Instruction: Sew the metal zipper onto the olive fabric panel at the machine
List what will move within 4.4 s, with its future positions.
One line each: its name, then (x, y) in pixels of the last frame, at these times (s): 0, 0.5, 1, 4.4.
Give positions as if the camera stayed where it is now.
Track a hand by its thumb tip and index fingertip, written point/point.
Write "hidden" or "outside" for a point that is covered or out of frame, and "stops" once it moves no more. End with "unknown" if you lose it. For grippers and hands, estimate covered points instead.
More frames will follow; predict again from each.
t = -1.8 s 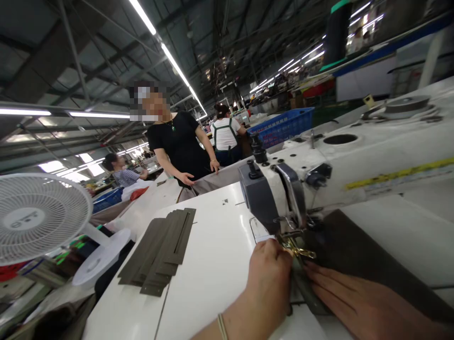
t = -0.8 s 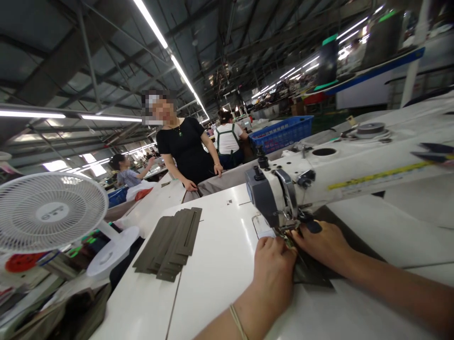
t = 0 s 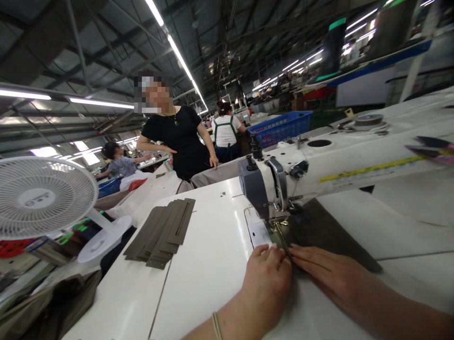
olive fabric panel with gold zipper and facing: (319, 236) (321, 237) (312, 229) (333, 265)
left hand: (286, 266)/(292, 264) (284, 257)/(288, 263) (280, 245)/(284, 247) (270, 248)/(276, 244)
right hand: (318, 269)/(289, 263) (316, 261)/(290, 256) (305, 243)/(282, 243) (310, 220)/(308, 217)

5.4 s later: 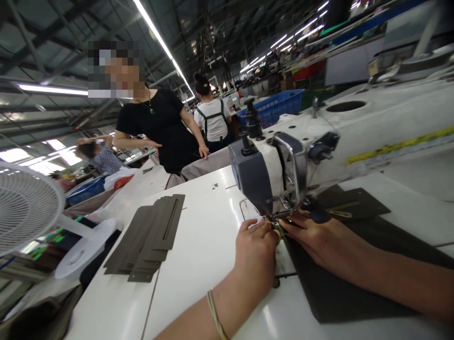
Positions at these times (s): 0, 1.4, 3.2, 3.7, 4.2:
olive fabric panel with gold zipper and facing: (351, 255) (349, 251) hidden hidden outside
right hand: (299, 226)/(276, 227) (289, 227)/(281, 226) unknown

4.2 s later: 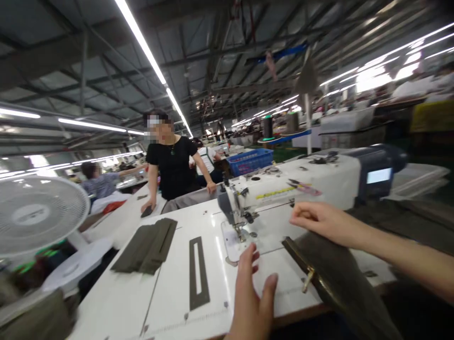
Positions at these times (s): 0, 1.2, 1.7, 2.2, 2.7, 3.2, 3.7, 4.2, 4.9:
olive fabric panel with gold zipper: (337, 279) (277, 280) (280, 267) (278, 265) (277, 263) (274, 265) (276, 262) (274, 263) (274, 257)
slotted olive facing strip: (198, 272) (198, 272) (198, 272) (198, 272) (201, 276) (213, 303) (221, 309) (237, 286) (254, 274)
left hand: (261, 275)/(251, 248) (253, 284)/(249, 261) (271, 299)/(250, 246) (274, 304)/(246, 240) (229, 287)/(210, 248) outside/(208, 288) (207, 324)/(216, 287) (219, 266)/(225, 253) (245, 260)/(247, 254)
right hand: (285, 218)/(296, 227) (269, 241)/(267, 244) (271, 222)/(276, 236) (279, 248)/(269, 234) (258, 261)/(246, 244) (260, 275)/(261, 292) (258, 258)/(252, 254) (260, 269)/(247, 251) (258, 259)/(242, 244)

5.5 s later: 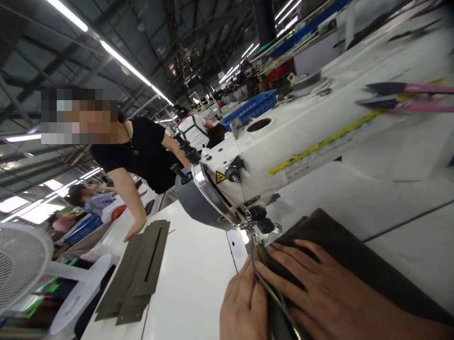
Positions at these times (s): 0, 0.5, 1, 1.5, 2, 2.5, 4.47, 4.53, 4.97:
olive fabric panel with gold zipper: (333, 279) (339, 282) (335, 295) (314, 258) (311, 252) (311, 254) (323, 253) (322, 251) (312, 237)
slotted olive facing strip: (277, 302) (279, 309) (289, 305) (282, 277) (285, 272) (285, 275) (287, 271) (287, 270) (278, 255)
left hand: (256, 291)/(266, 266) (259, 291)/(268, 272) (262, 284)/(269, 271) (263, 258)/(265, 249) (261, 257)/(264, 248) (260, 258)/(263, 247) (281, 275)/(273, 266) (278, 273)/(272, 264) (268, 260)/(265, 252)
right hand: (285, 303)/(257, 278) (281, 300)/(257, 264) (304, 309)/(262, 286) (295, 272)/(261, 254) (299, 273)/(263, 259) (298, 274)/(261, 262) unknown

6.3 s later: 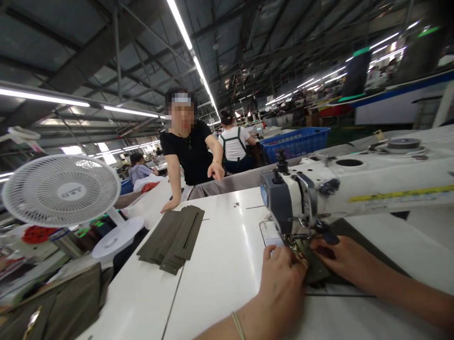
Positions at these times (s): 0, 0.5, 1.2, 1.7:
left hand: (302, 280)/(305, 272) (305, 274)/(308, 274) (306, 286)/(313, 281) (299, 267)/(304, 269)
right hand: (314, 251)/(314, 261) (305, 243)/(312, 247) (334, 284)/(307, 279) (326, 266)/(301, 267)

